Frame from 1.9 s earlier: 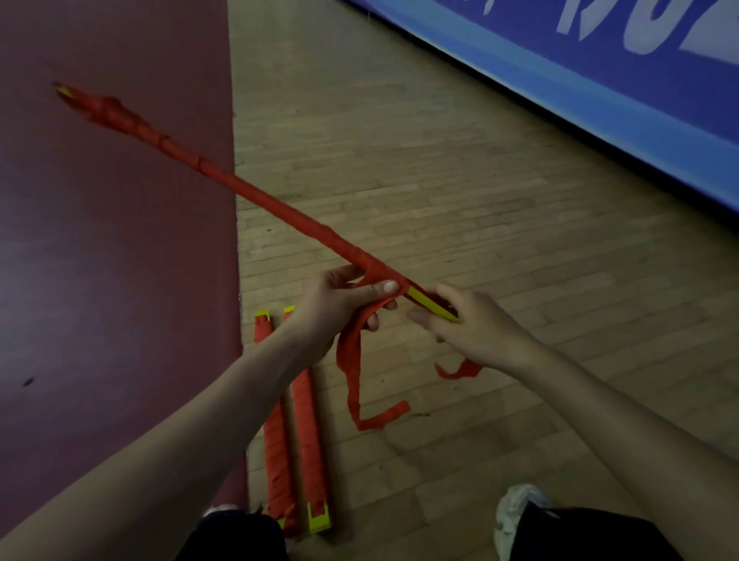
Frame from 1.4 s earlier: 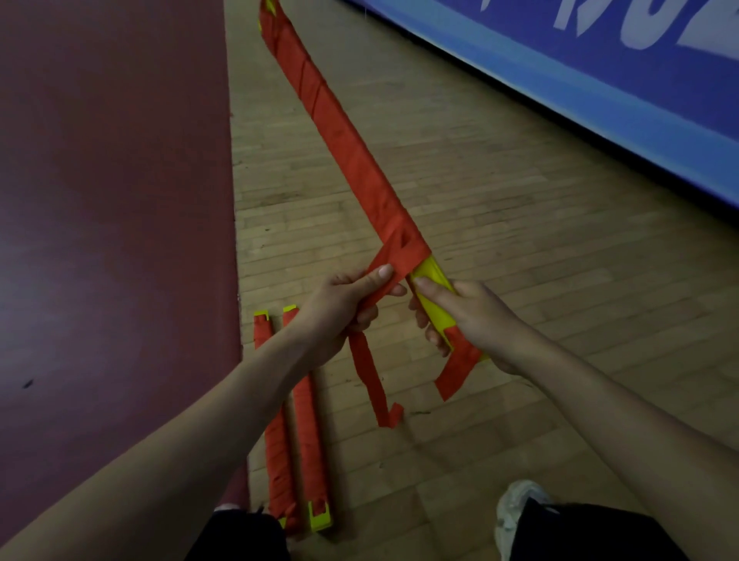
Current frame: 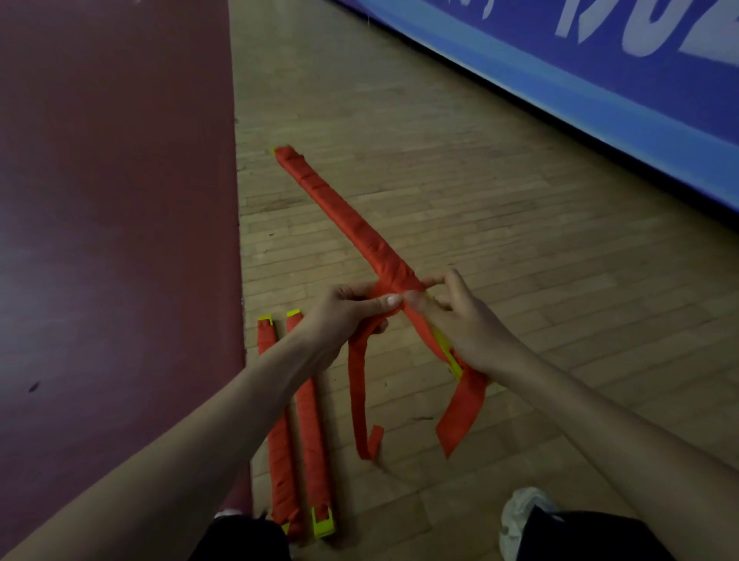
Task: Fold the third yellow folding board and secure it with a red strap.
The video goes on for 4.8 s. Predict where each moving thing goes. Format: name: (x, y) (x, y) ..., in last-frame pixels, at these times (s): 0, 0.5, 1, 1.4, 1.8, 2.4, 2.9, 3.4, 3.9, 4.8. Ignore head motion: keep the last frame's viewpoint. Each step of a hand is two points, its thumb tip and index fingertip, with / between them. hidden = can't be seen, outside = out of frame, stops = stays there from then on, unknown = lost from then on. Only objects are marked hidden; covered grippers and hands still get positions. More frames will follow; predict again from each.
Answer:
yellow folding board wrapped in red strap: (376, 251) (368, 237) (361, 228) (373, 229) (375, 236) (372, 240) (369, 220) (367, 217) (387, 249) (374, 218)
left hand: (399, 301)/(406, 299) (396, 293)/(405, 291) (406, 310)/(399, 304) (385, 275)/(387, 285) (389, 301)/(383, 301) (400, 318)/(396, 317) (404, 304)/(395, 308) (401, 298)/(398, 298) (401, 283)/(399, 285) (409, 275)/(409, 269)
right hand: (401, 292)/(414, 285) (407, 289)/(409, 269) (403, 283)/(399, 304) (409, 285)/(411, 303) (408, 286)/(406, 299) (404, 287)/(404, 303) (421, 268)/(421, 301) (413, 281)/(400, 292) (417, 312)/(412, 299) (441, 271)/(415, 278)

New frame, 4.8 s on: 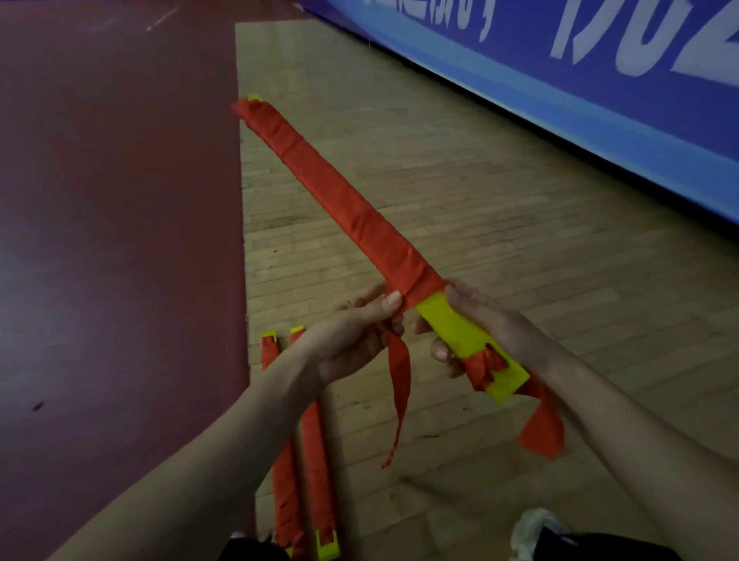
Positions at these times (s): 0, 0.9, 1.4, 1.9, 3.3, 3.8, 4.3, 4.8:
yellow folding board wrapped in red strap: (379, 241) (369, 234) (350, 233) (342, 223) (348, 228) (318, 235) (308, 246) (358, 240)
left hand: (413, 296)/(413, 290) (398, 289)/(407, 281) (407, 300)/(400, 299) (417, 308)/(407, 297) (400, 297)/(403, 274) (386, 284)/(378, 269) (374, 284)/(369, 274) (414, 318)/(408, 296)
right hand: (444, 292)/(419, 299) (423, 320)/(432, 301) (422, 339)/(420, 323) (430, 355)/(408, 347) (417, 325)/(428, 329) (431, 296)/(402, 305) (462, 350)/(447, 325) (427, 298)/(429, 316)

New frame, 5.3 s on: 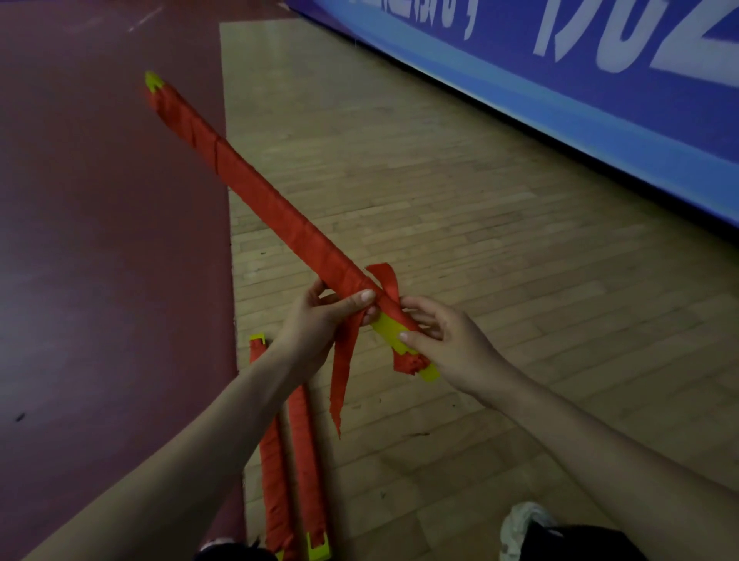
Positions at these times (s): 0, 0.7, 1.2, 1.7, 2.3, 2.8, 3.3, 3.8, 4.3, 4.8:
yellow folding board wrapped in red strap: (300, 235) (312, 205) (291, 203) (331, 235) (344, 199) (309, 205) (316, 194) (318, 209) (295, 190) (323, 207)
left hand: (374, 296)/(366, 283) (370, 302)/(378, 262) (382, 308)/(382, 284) (381, 306)/(368, 306) (387, 296)/(389, 271) (383, 298)/(377, 270) (380, 285)/(369, 266) (371, 285)/(372, 276) (374, 278)/(366, 281) (379, 271)/(375, 283)
right hand: (395, 333)/(390, 299) (415, 305)/(389, 287) (409, 329)/(374, 315) (394, 295)/(390, 293) (421, 269)/(393, 265) (400, 278)/(369, 315) (389, 300)/(387, 321) (410, 275)/(376, 299) (415, 273)/(375, 324) (397, 288)/(392, 300)

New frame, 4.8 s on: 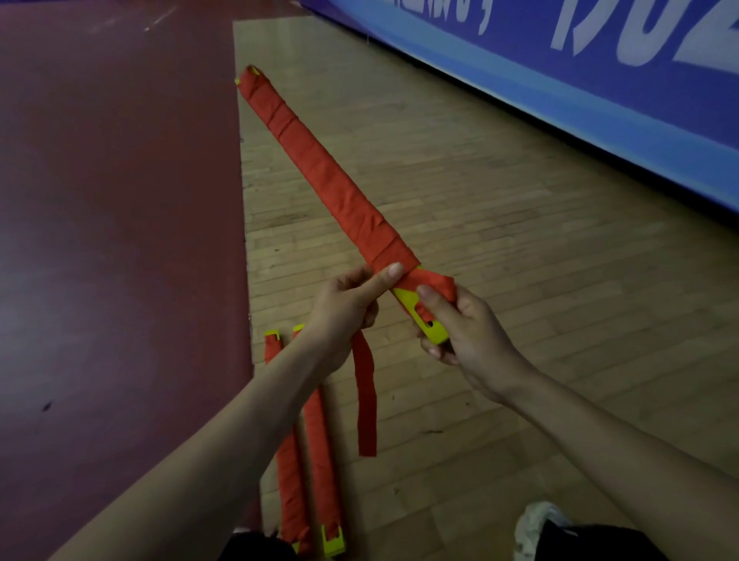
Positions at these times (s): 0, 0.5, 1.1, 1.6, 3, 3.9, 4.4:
yellow folding board wrapped in red strap: (346, 204) (358, 193) (315, 195) (368, 226) (308, 194) (285, 338) (268, 377)
left hand: (401, 268)/(396, 280) (395, 279)/(393, 287) (397, 273)/(389, 271) (403, 277)/(402, 283) (406, 288)/(391, 263) (426, 330)/(387, 326) (411, 285)/(362, 316)
right hand: (419, 285)/(414, 297) (440, 267)/(428, 289) (420, 277)/(393, 327) (426, 280)/(406, 296) (411, 290)/(404, 291) (422, 320)/(419, 321) (396, 312)/(399, 323)

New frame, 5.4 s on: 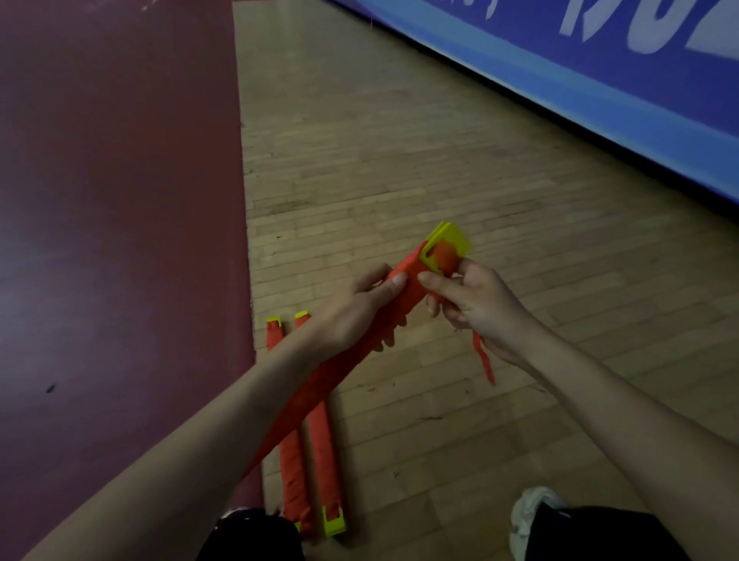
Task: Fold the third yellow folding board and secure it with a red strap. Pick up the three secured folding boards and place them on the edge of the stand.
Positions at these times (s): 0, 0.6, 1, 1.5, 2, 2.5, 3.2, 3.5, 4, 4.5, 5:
yellow folding board wrapped in red strap: (339, 359) (343, 356) (354, 370) (347, 352) (354, 346) (367, 334) (396, 373) (416, 350) (399, 294) (369, 403) (349, 422)
left hand: (406, 276)/(408, 294) (405, 275)/(403, 310) (424, 274)/(434, 288) (397, 259)/(413, 283) (404, 267)/(414, 298) (401, 263)/(407, 284) (416, 254)/(409, 275) (405, 251)/(406, 240) (327, 271)/(330, 264) (304, 343)/(302, 338) (309, 369)/(310, 355)
right hand: (419, 273)/(423, 278) (434, 284)/(414, 241) (436, 258)/(448, 274) (439, 279)/(429, 266) (426, 282)/(431, 263) (427, 282)/(417, 266) (435, 241)/(420, 253) (421, 230)/(406, 236) (334, 251)/(327, 249) (332, 318)/(332, 318) (325, 325)/(335, 331)

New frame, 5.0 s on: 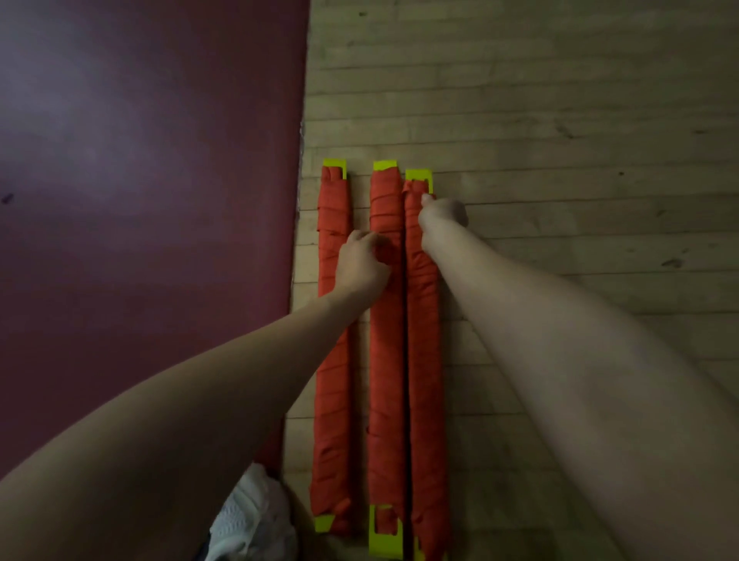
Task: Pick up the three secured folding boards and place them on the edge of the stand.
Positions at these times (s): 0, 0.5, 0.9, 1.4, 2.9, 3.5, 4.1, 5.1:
yellow folding board wrapped in red strap: (333, 353) (333, 353) (343, 338) (361, 339) hidden hidden hidden hidden
yellow folding board wrapped in red strap: (387, 353) (389, 351) (389, 351) (395, 340) hidden hidden hidden hidden
left hand: (384, 268)/(389, 244) (367, 302)/(329, 265) (384, 415)/(347, 419) (391, 426)/(377, 400) unknown
right hand: (421, 196)/(433, 210) (427, 250)/(455, 248) (428, 461)/(441, 454) (415, 454)/(417, 426) unknown

